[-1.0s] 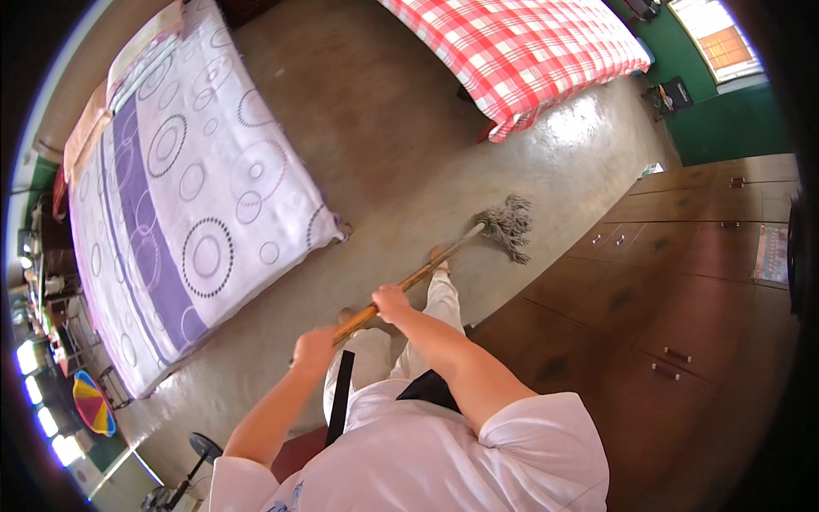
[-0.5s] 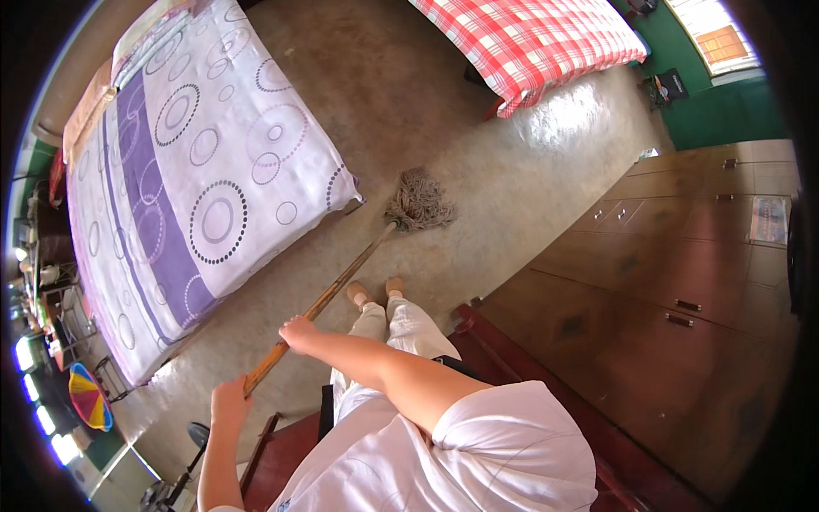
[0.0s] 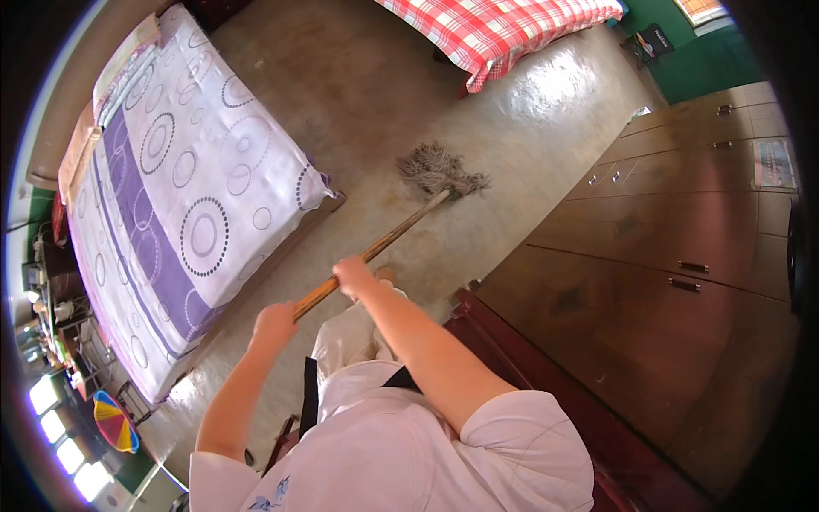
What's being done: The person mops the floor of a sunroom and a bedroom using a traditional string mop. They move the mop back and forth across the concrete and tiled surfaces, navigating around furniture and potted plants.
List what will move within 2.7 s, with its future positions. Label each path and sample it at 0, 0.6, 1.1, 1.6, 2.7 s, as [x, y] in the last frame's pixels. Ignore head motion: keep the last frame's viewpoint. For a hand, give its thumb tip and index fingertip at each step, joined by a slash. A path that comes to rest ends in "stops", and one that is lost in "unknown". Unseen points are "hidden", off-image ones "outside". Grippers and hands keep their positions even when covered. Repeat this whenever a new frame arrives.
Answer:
string mop with wooden handle: [390, 238] [429, 251] [300, 313] [232, 374] [249, 369]
left hand: [295, 323]/[292, 314] [344, 310]/[349, 297] [236, 396]/[239, 375] [198, 451]/[193, 434] [231, 410]/[231, 399]
right hand: [345, 281]/[342, 278] [398, 281]/[393, 275] [286, 356]/[282, 347] [228, 408]/[225, 404] [263, 378]/[259, 369]

